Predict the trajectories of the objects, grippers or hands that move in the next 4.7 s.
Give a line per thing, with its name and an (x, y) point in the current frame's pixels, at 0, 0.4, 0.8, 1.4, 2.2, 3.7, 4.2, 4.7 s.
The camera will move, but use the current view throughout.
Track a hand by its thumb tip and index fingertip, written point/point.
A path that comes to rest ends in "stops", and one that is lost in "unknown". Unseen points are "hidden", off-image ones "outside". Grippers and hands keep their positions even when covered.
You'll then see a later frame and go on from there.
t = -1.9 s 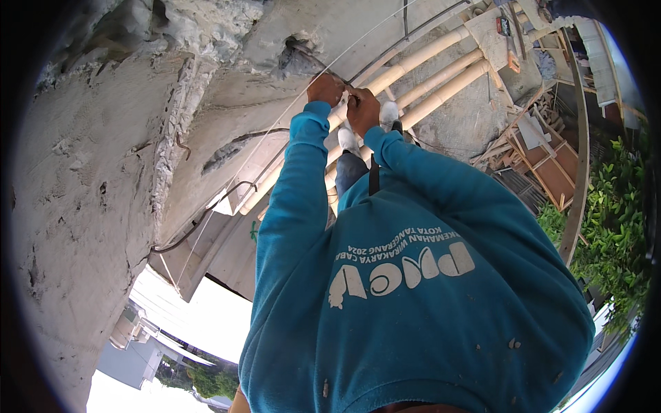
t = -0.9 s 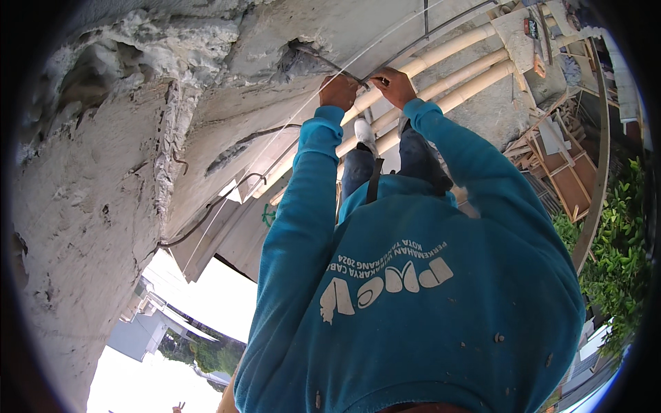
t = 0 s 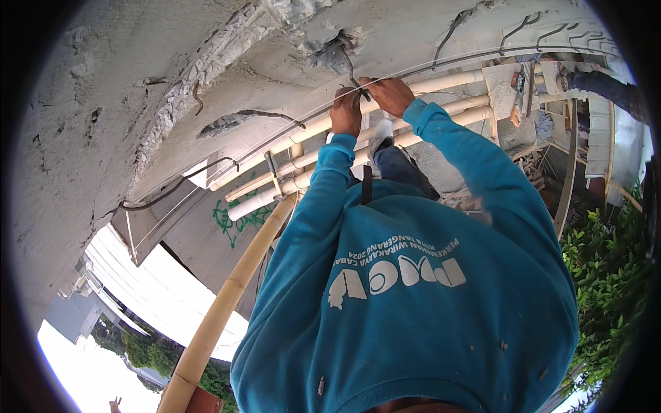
thin tie wire: (362, 91) (361, 93) (365, 94) (373, 92) (372, 90) (375, 96) (404, 116) (393, 109)
left hand: (358, 96)/(358, 93) (364, 102)/(362, 102) (374, 105)/(359, 92) (374, 98)/(368, 91) (377, 90)/(368, 92) (377, 96)/(373, 85) (372, 92)/(371, 84) (369, 91)/(366, 84)
right hand: (374, 90)/(361, 79) (366, 93)/(354, 82) (368, 91)/(374, 89) (379, 94)/(384, 86) (371, 80)/(371, 78) (352, 100)/(357, 95) unknown

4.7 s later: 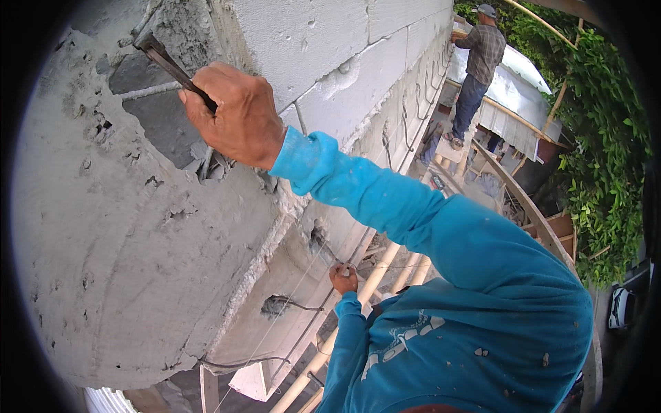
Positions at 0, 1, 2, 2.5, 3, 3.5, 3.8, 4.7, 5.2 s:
long steel pincers: (183, 77) (194, 65) (398, 30) (404, 248) (380, 249) (374, 249) (365, 249) stops
thin tie wire: (374, 267) (379, 267) (379, 265) (379, 268) (380, 267) (379, 267) (374, 265) (381, 263) (354, 267)
right hand: (189, 100)/(207, 99) (193, 82)/(209, 86) (413, 29)/(397, 31) (400, 251)/(395, 240) (400, 247)/(378, 243) (390, 247)/(371, 242) (382, 242)/(366, 240) (385, 240)/(382, 237) (372, 252)/(382, 248)

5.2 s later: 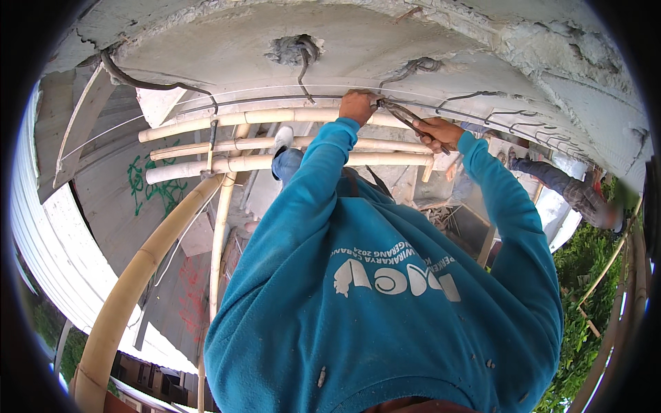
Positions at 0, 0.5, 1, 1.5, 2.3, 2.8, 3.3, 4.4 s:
thin tie wire: (379, 106) (376, 102) (377, 104) (376, 107) (377, 106) (393, 125) (381, 134) (386, 127)
left hand: (375, 108)/(380, 97) (375, 105)/(374, 93) (375, 106)/(375, 94) (373, 107)/(372, 96) (366, 107)/(366, 95) (369, 105)/(366, 94) (373, 106)/(369, 95) (389, 115)/(383, 86)
right hand: (413, 126)/(420, 135) (418, 138)/(420, 120) (415, 138)/(419, 130) (421, 141)/(420, 117) (421, 135)/(420, 114) (424, 131)/(428, 123) (420, 116)/(428, 129) (424, 121)/(429, 110)

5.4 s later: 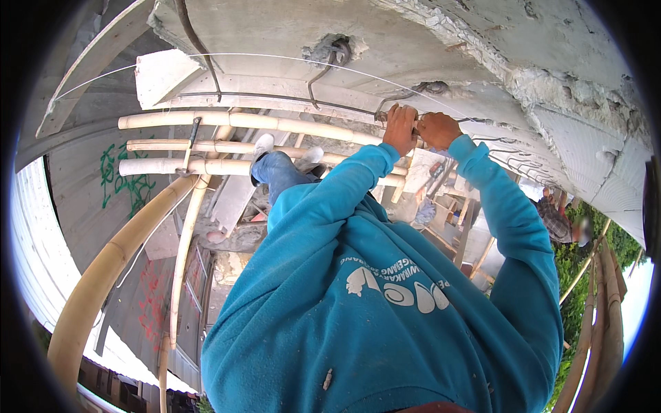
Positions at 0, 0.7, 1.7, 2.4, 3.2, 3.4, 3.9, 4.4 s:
long steel pincers: (414, 125) (423, 127) (426, 131) (426, 130) (422, 143) (414, 150) (401, 165) (395, 175)
left hand: (414, 127)/(416, 115) (416, 137)/(424, 129) (424, 140)/(429, 125) (421, 136)/(425, 120) (413, 147)/(422, 134) (409, 145)/(418, 128) (397, 161)/(398, 147) (403, 153)/(389, 137)
right hand: (419, 125)/(429, 133) (426, 154)/(435, 125) (425, 141)/(431, 136) (423, 145)/(436, 141) (420, 154)/(429, 147) (420, 152)/(415, 168) (408, 171)/(394, 175) (391, 200)/(405, 180)

